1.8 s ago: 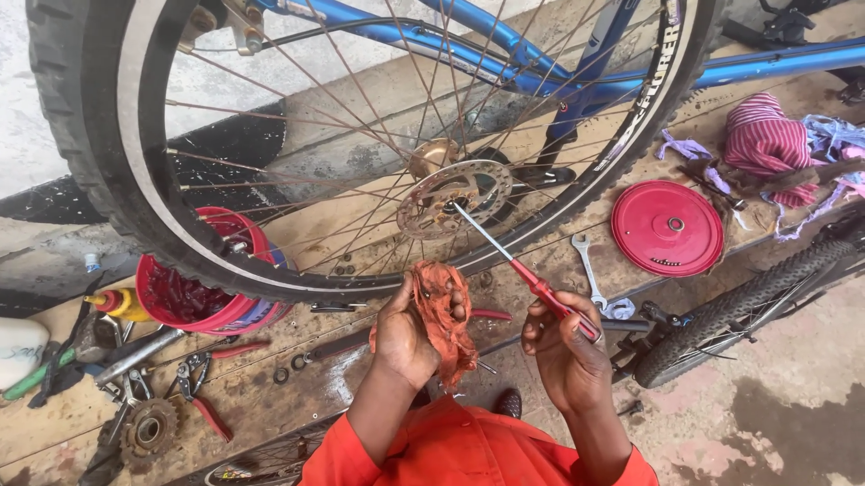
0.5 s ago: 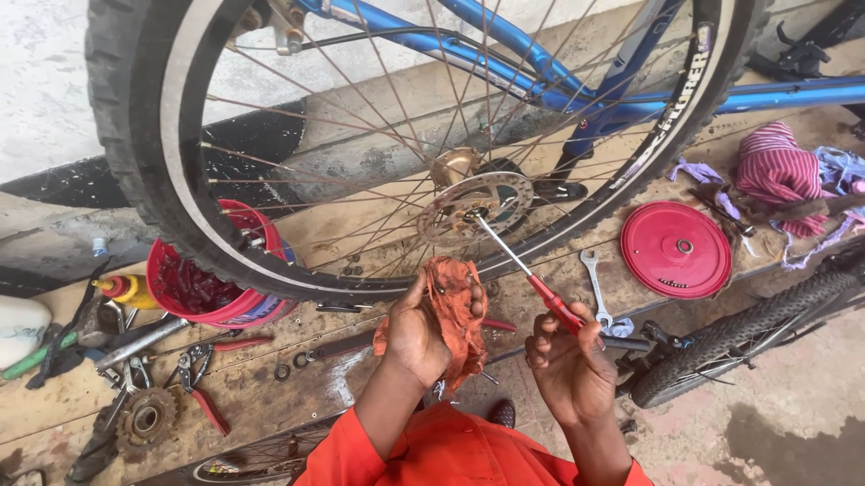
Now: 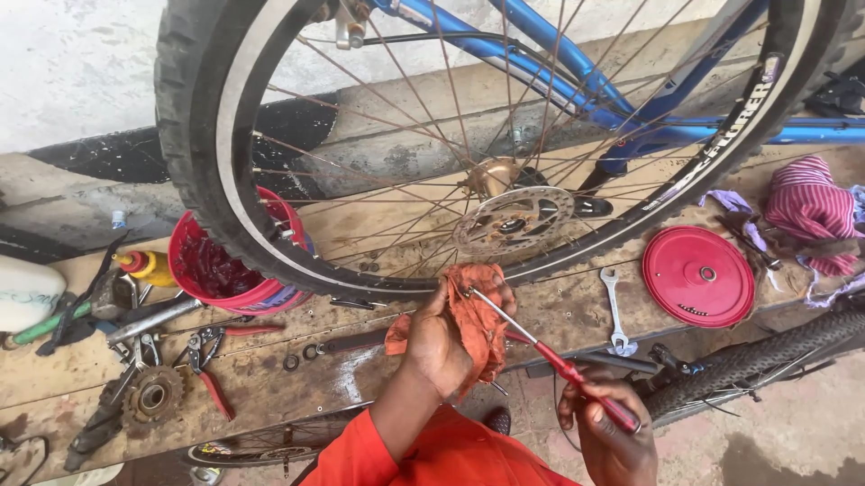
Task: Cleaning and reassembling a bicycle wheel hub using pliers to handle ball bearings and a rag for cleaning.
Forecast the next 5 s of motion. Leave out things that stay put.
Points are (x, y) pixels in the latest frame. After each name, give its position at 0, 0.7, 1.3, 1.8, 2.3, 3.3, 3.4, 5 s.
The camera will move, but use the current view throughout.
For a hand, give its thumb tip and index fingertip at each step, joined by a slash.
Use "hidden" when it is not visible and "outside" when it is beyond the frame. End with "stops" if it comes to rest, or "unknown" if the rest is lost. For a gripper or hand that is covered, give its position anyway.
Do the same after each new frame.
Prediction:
red-handled screwdriver: (549, 354) (579, 384) (609, 323) (586, 304) (575, 301) (539, 398) (533, 402) hidden
orange rag: (474, 321) (461, 329) (470, 340) (474, 346) (473, 346) (474, 329) (474, 331) hidden
left hand: (443, 277)/(497, 277) (429, 286)/(440, 296) (436, 291)/(456, 298) (446, 295)/(464, 304) (441, 295)/(460, 303) (449, 287)/(460, 316) (446, 289)/(457, 306) unknown
right hand: (592, 413)/(588, 393) (622, 471)/(631, 465) (652, 402)/(651, 363) (646, 354)/(623, 332) (635, 350)/(612, 332) (553, 448)/(548, 434) (555, 456)/(550, 451) unknown

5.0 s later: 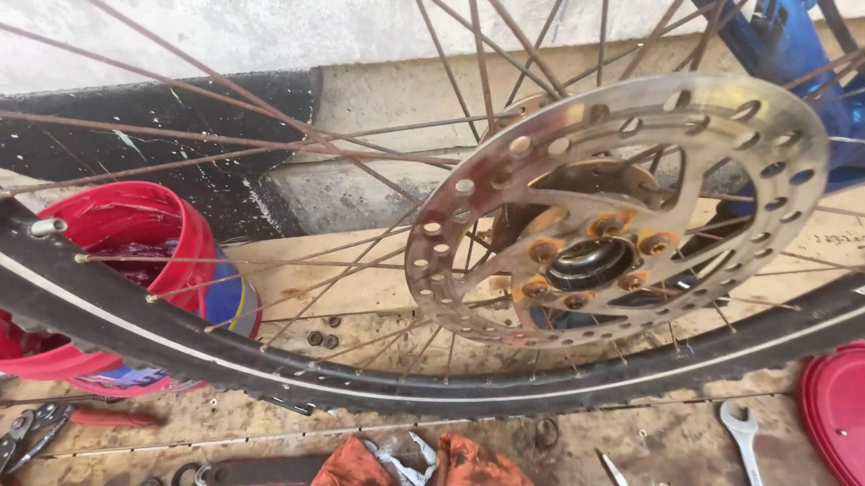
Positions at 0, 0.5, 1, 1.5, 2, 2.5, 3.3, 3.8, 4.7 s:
red-handled screwdriver: hidden hidden outside (703, 471) (660, 443) stops

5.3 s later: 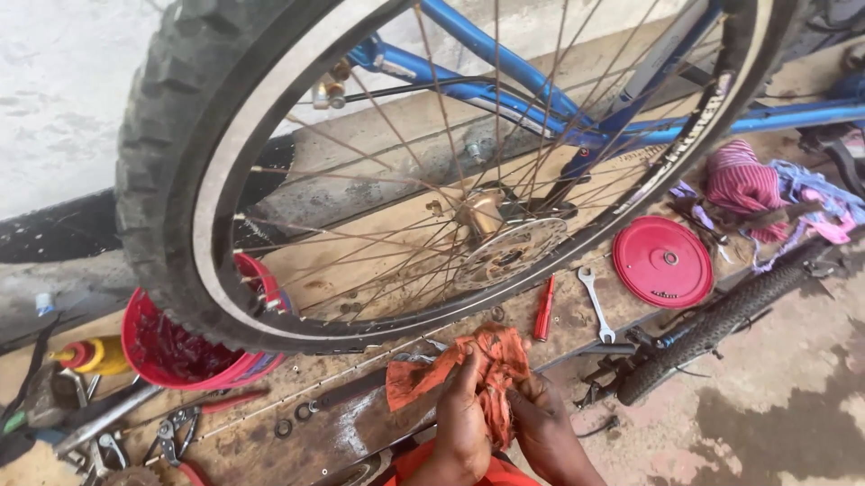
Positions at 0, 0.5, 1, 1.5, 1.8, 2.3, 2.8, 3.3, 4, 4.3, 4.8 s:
orange rag: (487, 370) (474, 368) (472, 356) (479, 339) (475, 338) (468, 347) (462, 346) (458, 344) (457, 349) (465, 361) (470, 362)
small steel ball bearings: hidden hidden hidden (474, 320) (465, 326) (457, 332) (461, 337) (463, 350) (463, 353) (464, 354) (469, 360)
left hand: (472, 349)/(498, 341) (466, 341)/(501, 343) (449, 314)/(463, 319) (453, 296)/(454, 304) (444, 294)/(468, 290) (426, 293)/(480, 290) (433, 301)/(479, 295) (440, 319)/(448, 313) (468, 329)/(485, 307) (445, 324)/(468, 322) (453, 328)/(448, 326)
right hand: (495, 390)/(511, 426) (479, 365)/(464, 363) (492, 351)/(477, 328) (518, 305)/(467, 307) (494, 329)/(471, 314) (487, 361)/(484, 330) (476, 368)/(467, 356) (486, 350)/(482, 381) (469, 363)/(472, 391) (483, 371)/(469, 359) (479, 377)/(483, 348)

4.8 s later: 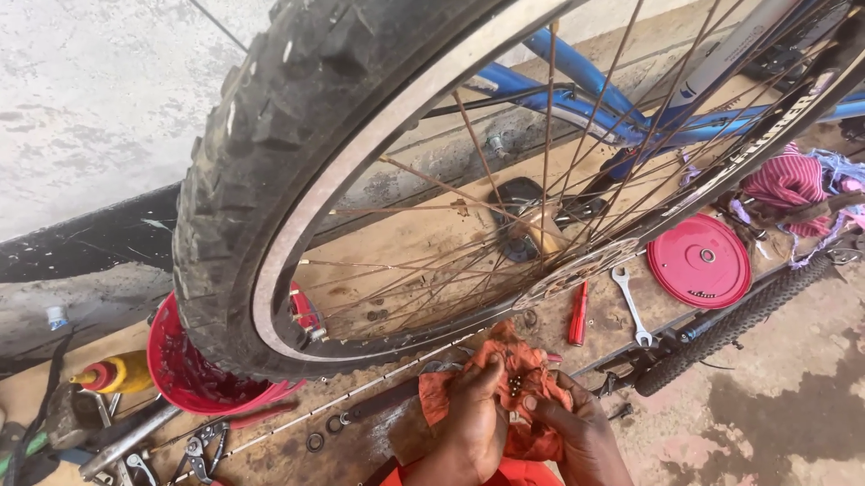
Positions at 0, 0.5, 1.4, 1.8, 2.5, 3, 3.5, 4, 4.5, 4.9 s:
orange rag: (516, 386) (517, 385) (515, 397) (505, 397) (490, 368) (495, 378) (502, 390) (495, 390) stops
small steel ball bearings: (515, 383) (512, 387) (507, 395) (496, 393) hidden hidden hidden hidden hidden hidden
left hand: (502, 355)/(487, 343) (524, 386)/(521, 357) (497, 349)/(534, 358) (478, 348)/(531, 356) (481, 353)/(494, 339) (485, 357)/(521, 354) (486, 354)/(543, 369) (477, 353)/(518, 355) (474, 354)/(534, 372) (471, 354)/(518, 373)
right hand: (527, 402)/(527, 370) (545, 402)/(544, 374) (546, 400)/(540, 416) (521, 411)/(513, 367) (501, 381)/(503, 415) (503, 390)/(505, 419) (506, 412)/(495, 401) (489, 419)/(478, 401) (494, 400)/(488, 411) (500, 410)/(489, 394)

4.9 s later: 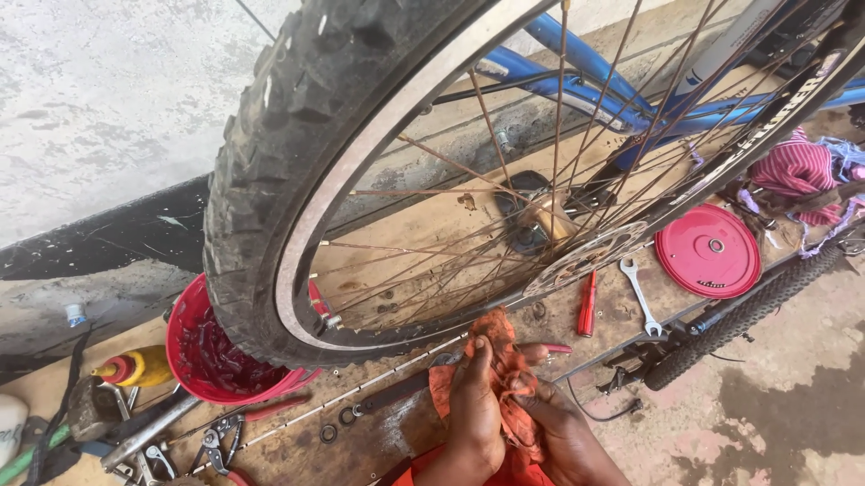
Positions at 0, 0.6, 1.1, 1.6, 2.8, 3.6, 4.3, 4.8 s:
orange rag: (506, 375) (500, 377) (525, 376) (504, 376) (513, 374) stops
small steel ball bearings: hidden hidden hidden (504, 375) (517, 389) stops
left hand: (483, 335)/(529, 353) (482, 336)/(506, 321) (494, 332)/(518, 316) (463, 326)/(492, 317) (480, 328)/(516, 325) (475, 334)/(513, 328) (475, 332)/(521, 334) (476, 339)/(520, 330)
right hand: (512, 392)/(500, 376) (511, 382)/(491, 370) (545, 383)/(530, 380) (531, 386)/(508, 369) (523, 397)/(510, 368) (523, 398)/(516, 388) (538, 374)/(525, 352) (533, 374)/(525, 359)

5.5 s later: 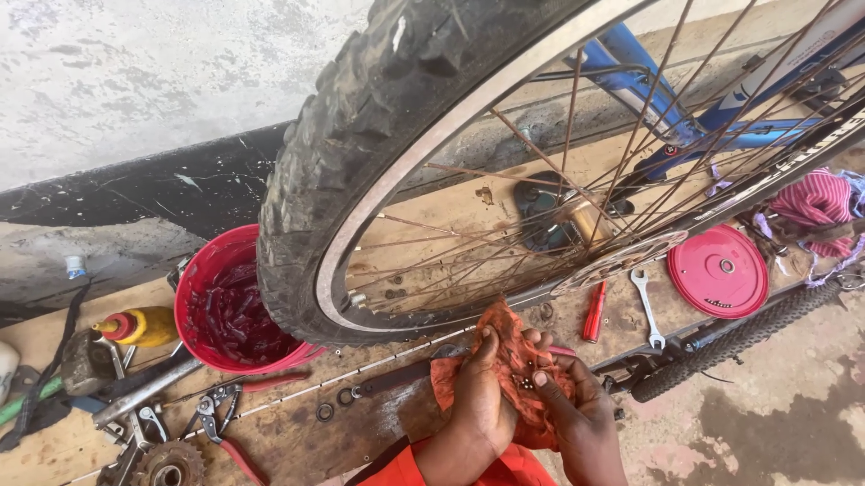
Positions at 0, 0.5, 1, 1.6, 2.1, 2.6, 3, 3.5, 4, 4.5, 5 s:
orange rag: (518, 370) (520, 373) (528, 385) (527, 390) (519, 385) (512, 366) (510, 380) stops
small steel ball bearings: (526, 382) (529, 386) (525, 395) hidden hidden hidden hidden (500, 382) (500, 384) (503, 390) (505, 395)
left hand: (489, 328)/(537, 334) (493, 332)/(535, 338) (506, 328)/(525, 335) (500, 331)/(528, 339) (506, 335)/(533, 346) (511, 342)/(535, 362) (503, 338)/(530, 341) (485, 331)/(530, 333) (495, 327)/(532, 332) (499, 328)/(516, 337) (496, 326)/(532, 332)
right hand: (538, 375)/(535, 356) (547, 386)/(538, 385) (567, 371)/(542, 365) (539, 408)/(539, 375) (524, 404)/(527, 379) (515, 393)/(523, 401) (520, 392)/(505, 385) (566, 367)/(531, 353) (552, 367)/(543, 398) (519, 386)/(517, 391) (536, 375)/(532, 394)

